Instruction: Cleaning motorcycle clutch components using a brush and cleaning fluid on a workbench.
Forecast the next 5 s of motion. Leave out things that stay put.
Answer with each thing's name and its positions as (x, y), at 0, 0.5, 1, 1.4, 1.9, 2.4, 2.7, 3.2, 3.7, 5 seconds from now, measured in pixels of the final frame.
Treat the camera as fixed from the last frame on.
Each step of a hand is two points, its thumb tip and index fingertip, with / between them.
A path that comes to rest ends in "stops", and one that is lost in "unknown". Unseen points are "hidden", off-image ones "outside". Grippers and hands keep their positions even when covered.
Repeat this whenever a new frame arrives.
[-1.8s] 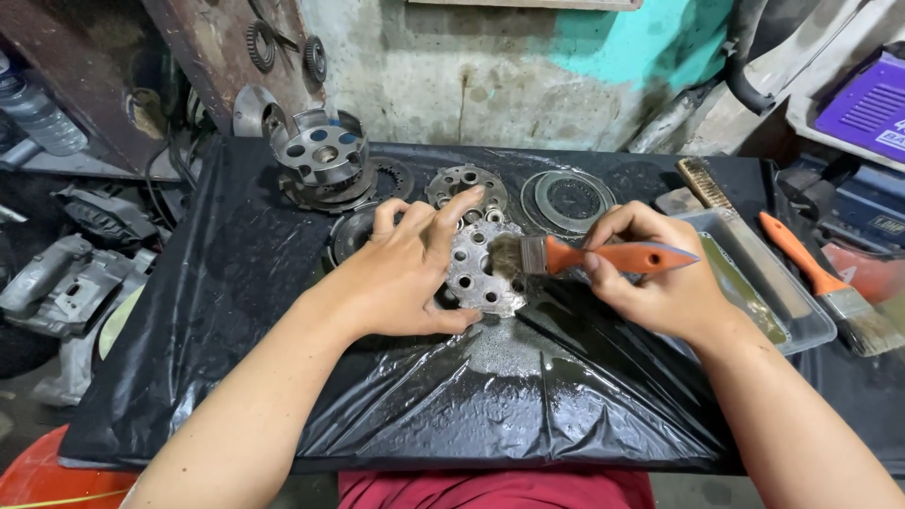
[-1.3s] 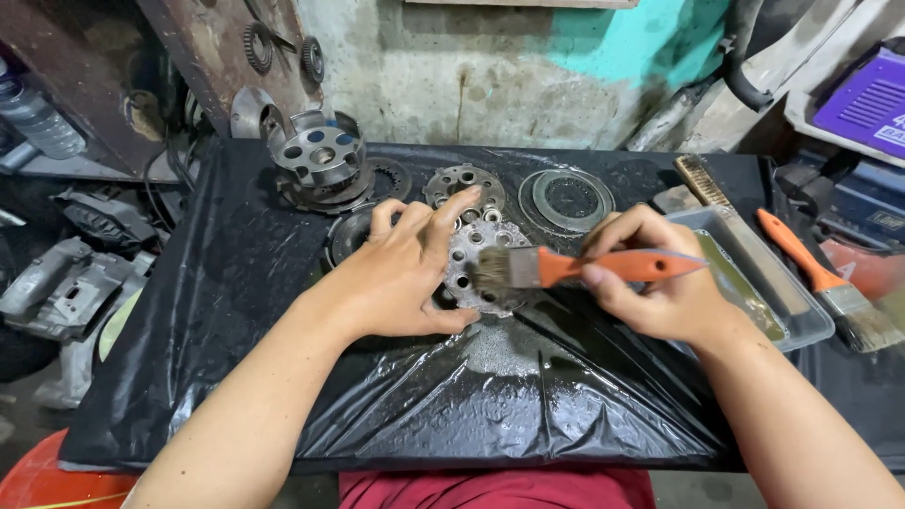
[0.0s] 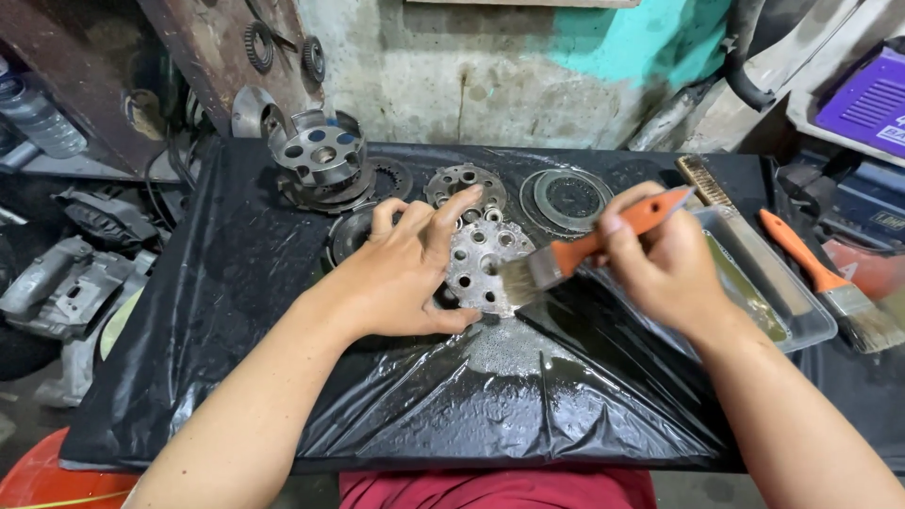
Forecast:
orange-handled paintbrush: (588, 246) (550, 259) (544, 259) (580, 227) (590, 212) (590, 207) (559, 229) (561, 233) (571, 233) (549, 270)
left hand: (477, 323)/(471, 195) (476, 325)/(471, 193) (477, 324)/(471, 193) (477, 324)/(475, 195) (479, 321)/(455, 205) (476, 324)/(471, 197) stops
right hand: (607, 219)/(602, 225) (567, 251)/(565, 241) (563, 261)/(561, 241) (598, 218)/(601, 214) (604, 206)/(611, 200) (608, 207)/(605, 203) (575, 233)/(564, 228) (576, 236)/(568, 234) (584, 238)/(581, 224) (557, 276)/(576, 271)

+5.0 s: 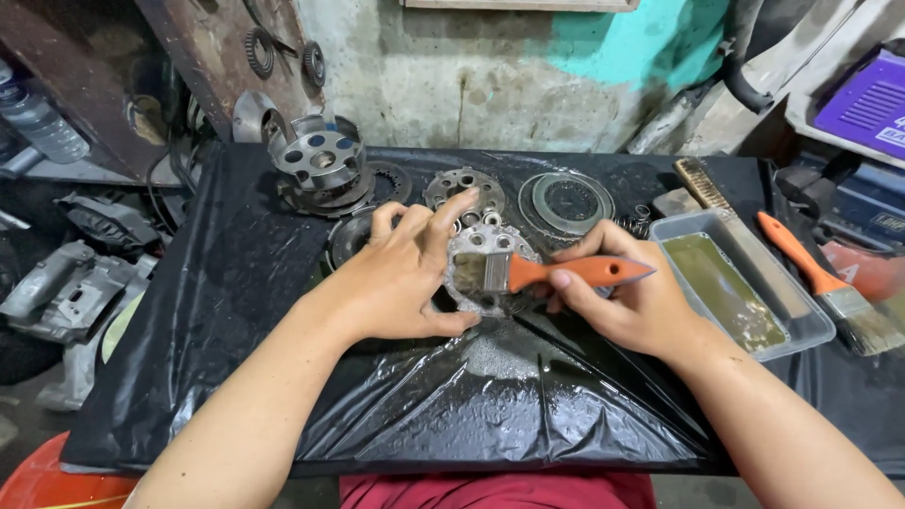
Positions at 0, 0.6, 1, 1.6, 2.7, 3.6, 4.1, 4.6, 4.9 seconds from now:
orange-handled paintbrush: (546, 273) (549, 254) (542, 265) (557, 233) (554, 236) (566, 254) (602, 228) (594, 239) (587, 271)
right hand: (554, 279)/(573, 274) (562, 266)/(571, 244) (557, 274)/(558, 258) (573, 242)/(572, 225) (564, 246)/(562, 225) (581, 246)/(579, 241) (622, 206)/(622, 216) (616, 228)/(612, 228) (608, 246)/(608, 254)

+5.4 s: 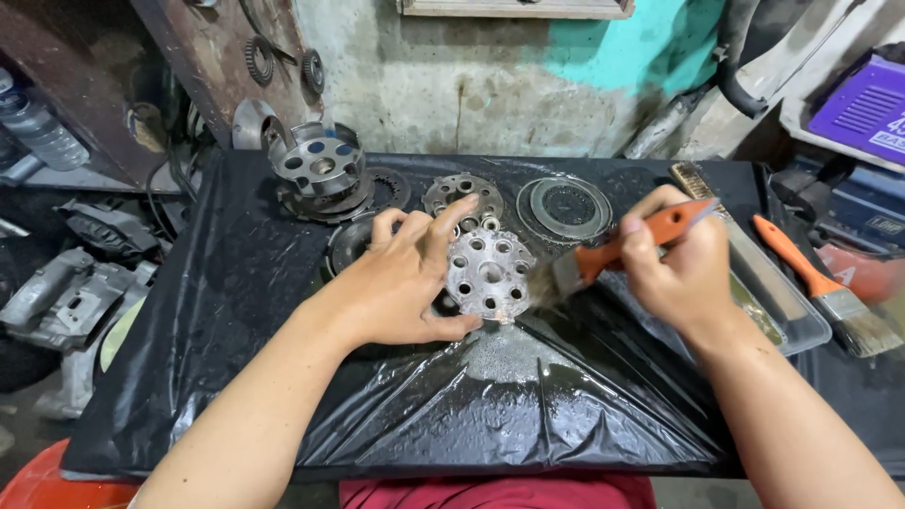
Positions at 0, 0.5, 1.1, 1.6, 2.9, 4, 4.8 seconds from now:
orange-handled paintbrush: (612, 253) (612, 237) (621, 231) (615, 237) (544, 273) (544, 256) (561, 248)
right hand: (630, 220)/(626, 234) (633, 199)/(626, 217) (651, 200)/(658, 189) (641, 206)/(648, 200) (547, 282)/(595, 272) (549, 265)/(602, 264) (568, 258)/(615, 255)

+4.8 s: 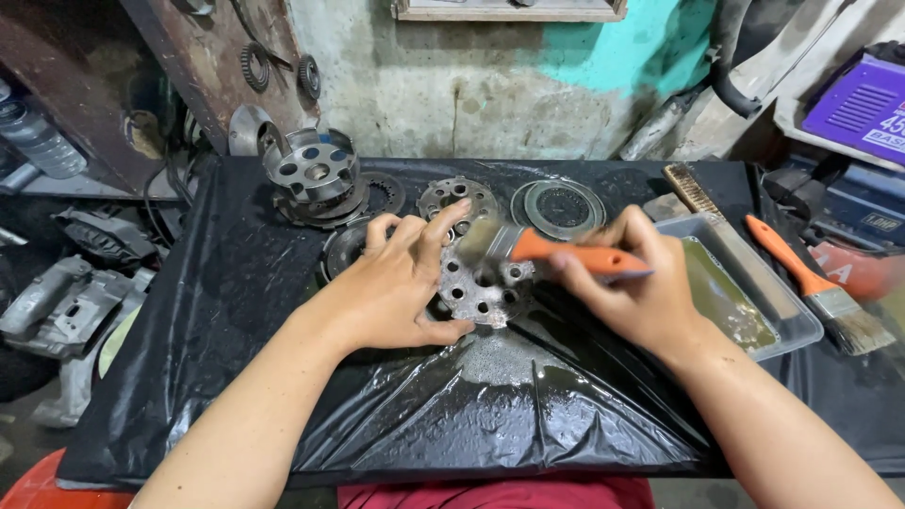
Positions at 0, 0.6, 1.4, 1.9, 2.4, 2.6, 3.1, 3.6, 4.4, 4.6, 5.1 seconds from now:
orange-handled paintbrush: (553, 252) (540, 287) (589, 242) (588, 248) (578, 249) (596, 230) (594, 236) (596, 238) (552, 268) (586, 256) (573, 262)
right hand: (559, 262)/(606, 258) (544, 289)/(588, 285) (608, 215)/(634, 199) (610, 218)/(623, 197) (595, 223)/(610, 209) (616, 212)/(635, 198) (616, 213)/(627, 206) (615, 214)/(630, 203) (569, 256)/(584, 235) (604, 229)/(620, 215) (591, 240)/(604, 219)

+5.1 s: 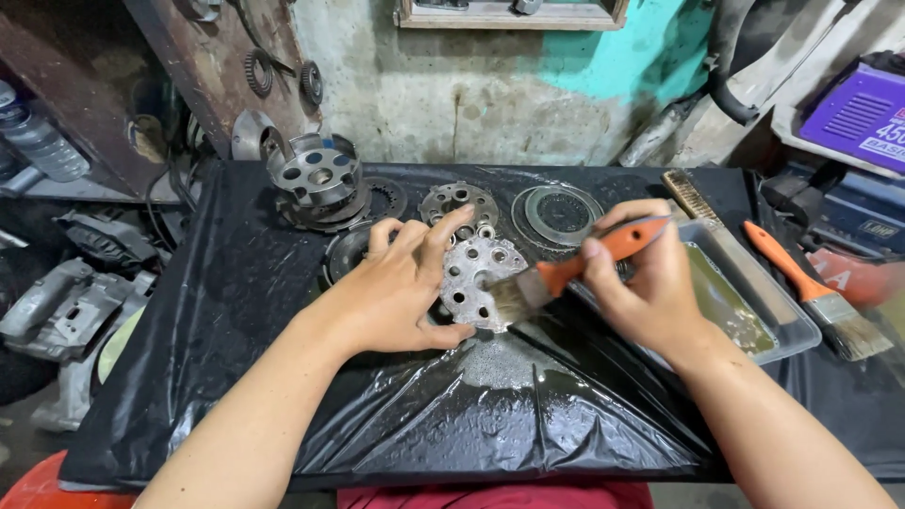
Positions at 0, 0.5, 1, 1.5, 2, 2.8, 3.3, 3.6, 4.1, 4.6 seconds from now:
orange-handled paintbrush: (575, 266) (574, 272) (575, 265) (571, 261) (564, 264) (592, 240) (584, 260) (563, 275) (580, 256) (711, 178)
right hand: (593, 244)/(606, 224) (593, 253)/(597, 245) (596, 244)/(602, 218) (590, 244)/(601, 217) (586, 246)/(592, 221) (612, 222)/(630, 210) (603, 242)/(612, 237) (578, 262)/(583, 252) (602, 244)/(614, 223) (725, 156)/(760, 154)

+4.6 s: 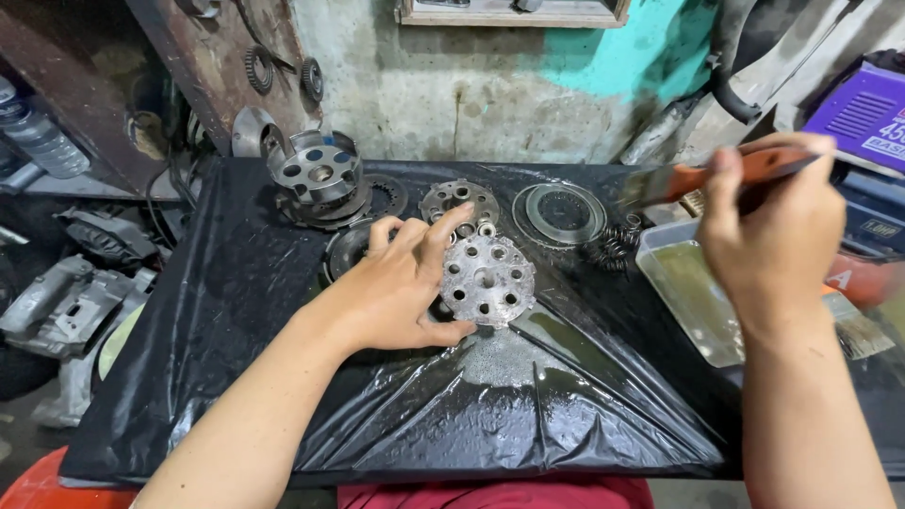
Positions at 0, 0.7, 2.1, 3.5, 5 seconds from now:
orange-handled paintbrush: (714, 175) (727, 205) (536, 256) (562, 243) (567, 248)
right hand: (728, 154)/(763, 152) (731, 166)/(772, 186) (553, 239)/(568, 238) (584, 221)/(607, 214) (593, 215)/(615, 210)

